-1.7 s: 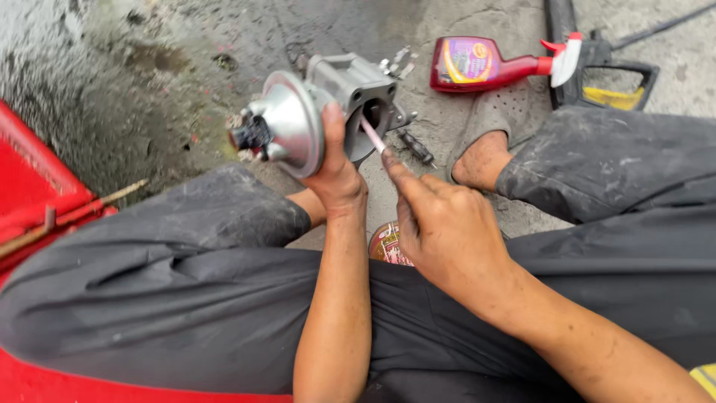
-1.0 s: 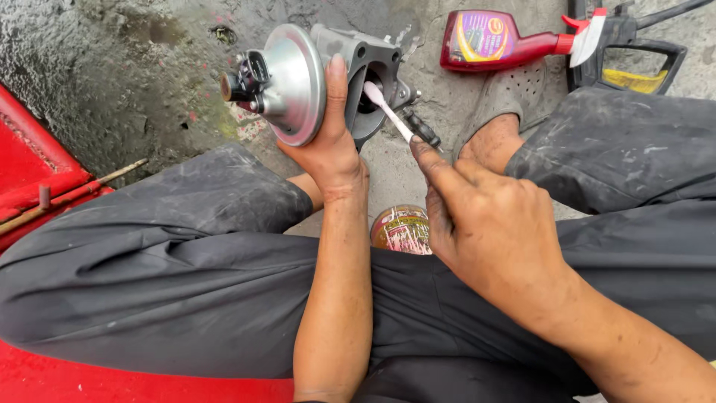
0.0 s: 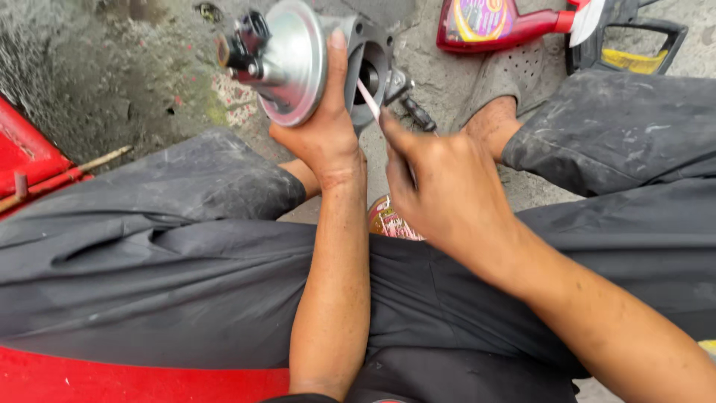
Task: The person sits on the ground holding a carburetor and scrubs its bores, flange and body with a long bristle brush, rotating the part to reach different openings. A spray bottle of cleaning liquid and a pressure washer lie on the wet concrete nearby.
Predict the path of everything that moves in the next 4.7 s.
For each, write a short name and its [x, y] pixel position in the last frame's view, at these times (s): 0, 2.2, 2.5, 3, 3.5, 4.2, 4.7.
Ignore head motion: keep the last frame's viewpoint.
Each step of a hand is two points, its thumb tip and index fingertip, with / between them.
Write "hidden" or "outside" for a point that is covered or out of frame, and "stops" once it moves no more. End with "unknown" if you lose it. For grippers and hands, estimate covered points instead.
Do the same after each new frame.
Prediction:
silver metal carburetor: [315, 64] [299, 99] [300, 71] [314, 63] [340, 67] [343, 76] [335, 71]
pink toothbrush: [377, 113] [366, 134] [384, 134] [466, 117] [459, 98] [445, 106] [457, 102]
left hand: [341, 43]/[314, 40] [317, 57]/[289, 51] [317, 48]/[281, 32] [345, 49]/[317, 34] [370, 55]/[344, 48] [376, 56]/[347, 50] [370, 58]/[342, 48]
right hand: [393, 151]/[381, 110] [383, 171]/[370, 136] [407, 176]/[393, 134] [540, 144]/[517, 113] [449, 116]/[454, 68] [452, 154]/[453, 94] [464, 139]/[466, 87]

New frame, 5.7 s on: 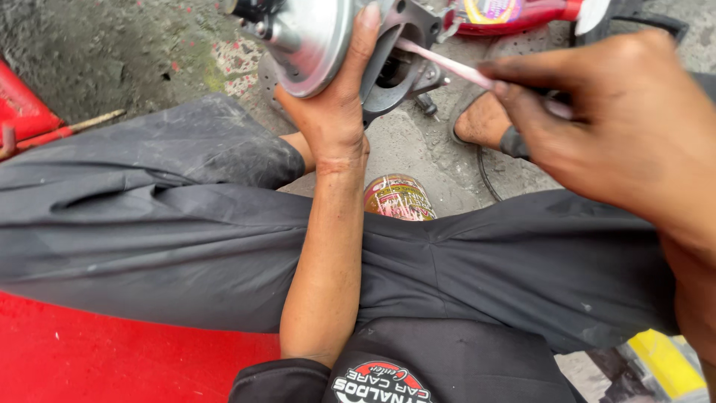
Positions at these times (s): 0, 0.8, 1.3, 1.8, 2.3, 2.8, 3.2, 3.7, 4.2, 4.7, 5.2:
silver metal carburetor: [341, 40] [353, 48] [355, 48] [365, 39] [364, 40] [361, 43] [358, 45] [360, 40] [367, 40] [367, 43] [352, 41]
pink toothbrush: [475, 76] [473, 88] [455, 84] [477, 79] [457, 82] [491, 60] [452, 80] [444, 87] [448, 81] [459, 90] [483, 61]
left hand: [372, 28]/[342, 11] [386, 35]/[366, 28] [383, 37]/[356, 22] [405, 40]/[386, 21] [396, 36]/[372, 20] [387, 30]/[366, 20] [390, 34]/[370, 15] [391, 26]/[367, 14] [399, 30]/[377, 17] [398, 28]/[371, 21] [384, 32]/[359, 13]
right hand: [498, 85]/[485, 60] [491, 88]/[470, 66] [482, 110]/[467, 90] [496, 85]/[476, 56] [485, 118]/[472, 81] [548, 82]/[518, 61] [462, 134]/[443, 79] [441, 126]/[431, 74] [469, 135]/[459, 95] [486, 124]/[462, 84] [507, 99]/[493, 57]

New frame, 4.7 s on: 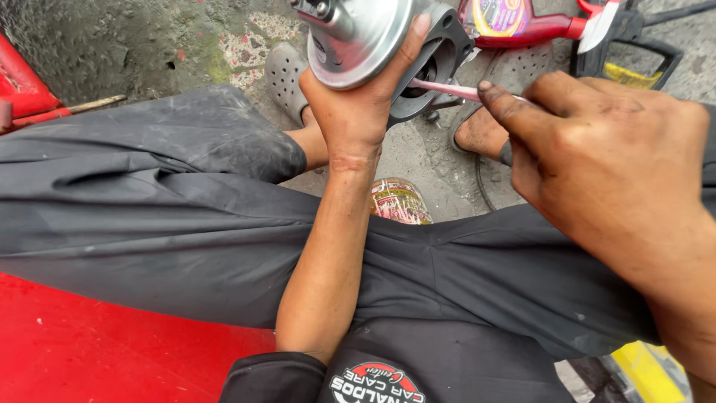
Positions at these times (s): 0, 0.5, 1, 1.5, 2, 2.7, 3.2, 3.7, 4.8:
silver metal carburetor: [386, 43] [372, 39] [324, 34] [335, 31] [342, 35] [338, 33] [336, 34] [334, 35] [342, 36]
pink toothbrush: [475, 94] [503, 66] [397, 110] [395, 99] [399, 101] [399, 96] [401, 107] [392, 117] [406, 111]
left hand: [418, 30]/[391, 21] [405, 32]/[380, 12] [341, 4]/[316, 3] outside [357, 1]/outside outside outside outside outside
right hand: [500, 129]/[479, 89] [524, 105]/[513, 64] [408, 141]/[402, 99] [397, 123]/[383, 88] [404, 124]/[394, 92] [397, 118]/[385, 84] [408, 139]/[399, 100] [395, 131]/[384, 92] [408, 128]/[395, 88]

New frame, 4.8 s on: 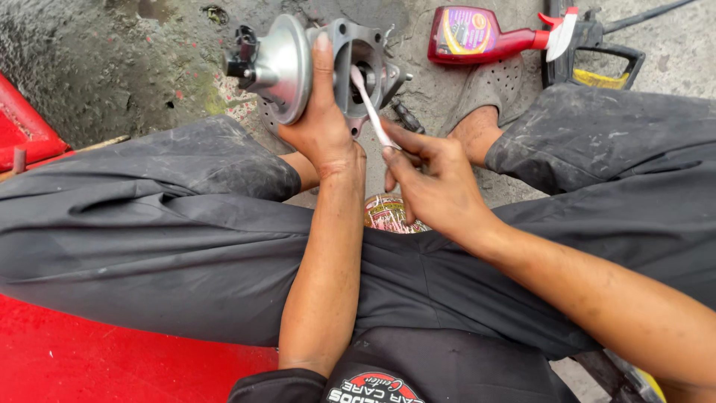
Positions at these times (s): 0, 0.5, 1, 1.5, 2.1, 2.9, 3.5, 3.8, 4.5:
silver metal carburetor: [315, 69] [318, 62] [312, 61] [312, 61] [317, 65] [318, 61] [332, 60] [313, 57] [319, 55]
pink toothbrush: [379, 129] [380, 117] [372, 120] [373, 112] [378, 124] [377, 121] [442, 120] [420, 128] [365, 90]
left hand: [323, 37]/[304, 29] [329, 39]/[307, 36] [325, 36]/[304, 28] [317, 32]/[299, 22] [321, 32]/[301, 20] [297, 27]/[301, 20] [275, 46]/[315, 18] [260, 53]/[299, 23] [264, 49]/[297, 31]
right hand: [382, 144]/[368, 110] [390, 139]/[377, 107] [376, 140]/[366, 107] [383, 141]/[372, 104] [381, 143]/[367, 102] [389, 154]/[375, 112] [477, 152]/[467, 120] [449, 164]/[435, 127] [377, 106]/[357, 77]

